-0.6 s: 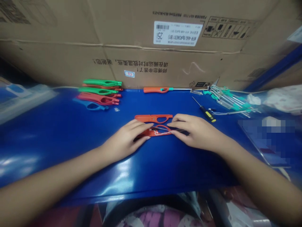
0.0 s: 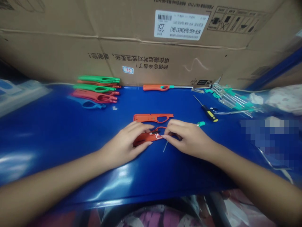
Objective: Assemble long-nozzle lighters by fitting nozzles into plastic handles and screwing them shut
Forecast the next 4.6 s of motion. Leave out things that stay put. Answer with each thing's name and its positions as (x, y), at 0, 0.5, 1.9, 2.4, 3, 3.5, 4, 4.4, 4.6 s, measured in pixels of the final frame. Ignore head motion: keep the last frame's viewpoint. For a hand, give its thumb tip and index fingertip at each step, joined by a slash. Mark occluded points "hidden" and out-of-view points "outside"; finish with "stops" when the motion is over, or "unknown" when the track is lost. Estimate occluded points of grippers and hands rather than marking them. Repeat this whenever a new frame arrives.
left hand: (151, 142)/(155, 129) (152, 144)/(155, 132) (148, 142)/(160, 139) (147, 144)/(161, 139) (149, 146)/(161, 140) (149, 146)/(159, 141) stops
right hand: (166, 136)/(167, 138) (165, 136)/(161, 136) (170, 141)/(170, 141) (169, 137)/(167, 137) (169, 136)/(168, 139) (168, 136)/(168, 140) stops

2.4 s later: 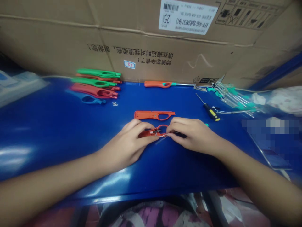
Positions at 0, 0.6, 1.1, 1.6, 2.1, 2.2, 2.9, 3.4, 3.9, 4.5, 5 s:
long metal nozzle with teal tip: (191, 129) (192, 130) hidden hidden hidden hidden hidden (192, 133) stops
right hand: (170, 134)/(168, 135) (170, 134)/(169, 137) (169, 134)/(169, 138) (169, 136)/(169, 139) (169, 135)/(170, 139) (168, 136)/(170, 139) (169, 136)/(171, 140) (192, 107)/(187, 106) (225, 104)/(222, 97) (214, 100)/(215, 92) (212, 99)/(214, 92)

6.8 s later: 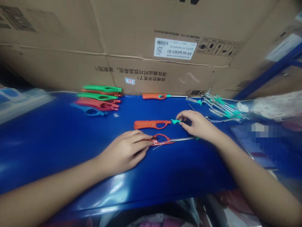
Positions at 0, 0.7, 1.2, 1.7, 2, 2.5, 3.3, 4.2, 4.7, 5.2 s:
orange lighter handle half with wiring: (153, 141) (153, 141) (153, 141) (153, 141) (153, 141) (151, 144) stops
small teal plastic trigger: (175, 122) (175, 123) (177, 125) (177, 127) (177, 127) (162, 139) (157, 143) stops
left hand: (146, 148)/(155, 145) (147, 148)/(155, 144) (147, 147)/(156, 142) (146, 146)/(156, 142) (148, 148)/(156, 140) (150, 148)/(156, 142) (151, 151)/(154, 143) (151, 150)/(154, 141) (150, 150)/(159, 139) (150, 151)/(159, 140)
right hand: (181, 123)/(177, 121) (182, 123)/(175, 123) (175, 130)/(175, 125) (176, 123)/(174, 126) (180, 128)/(181, 126) (169, 139)/(170, 142) (164, 146)/(165, 149) stops

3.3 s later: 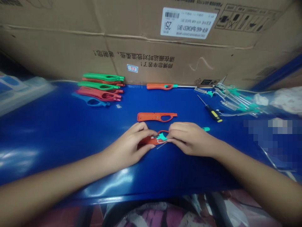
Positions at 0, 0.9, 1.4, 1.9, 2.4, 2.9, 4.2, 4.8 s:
long metal nozzle with teal tip: (192, 132) (192, 132) (192, 132) (192, 132) (190, 129) (184, 134) hidden hidden
left hand: (154, 144)/(158, 136) (154, 144)/(158, 134) (153, 144)/(163, 133) (153, 145)/(164, 134) (154, 144)/(165, 134) (152, 144)/(162, 135) (148, 147)/(161, 136) (147, 145)/(164, 138)
right hand: (169, 140)/(169, 143) (171, 139)/(167, 141) (171, 140)/(168, 141) (171, 140)/(168, 141) (172, 137)/(168, 138) (174, 137)/(170, 137) (175, 143)/(174, 145) (168, 142)/(171, 141)

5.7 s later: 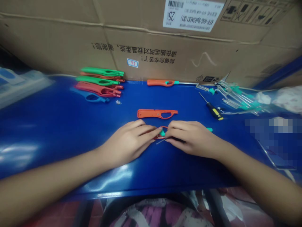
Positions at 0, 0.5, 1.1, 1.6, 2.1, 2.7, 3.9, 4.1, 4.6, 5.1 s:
small clear gas tank: hidden hidden hidden hidden hidden (253, 85) (163, 133) (152, 124) (154, 136) (152, 132)
left hand: (153, 140)/(161, 131) (154, 140)/(156, 134) (150, 141)/(156, 133) (150, 139)/(158, 135) (151, 138)/(158, 132) (150, 138)/(159, 131) (157, 139)/(164, 129) (151, 132)/(156, 129) (152, 141)/(158, 135) (152, 137)/(158, 130)
right hand: (169, 140)/(166, 139) (168, 139)/(164, 136) (168, 146)/(162, 132) (166, 141)/(162, 133) (198, 99)/(197, 103) (241, 86)/(240, 87) (163, 140)/(162, 132) (167, 142)/(162, 136) (169, 135)/(166, 136) (168, 133)/(168, 132)

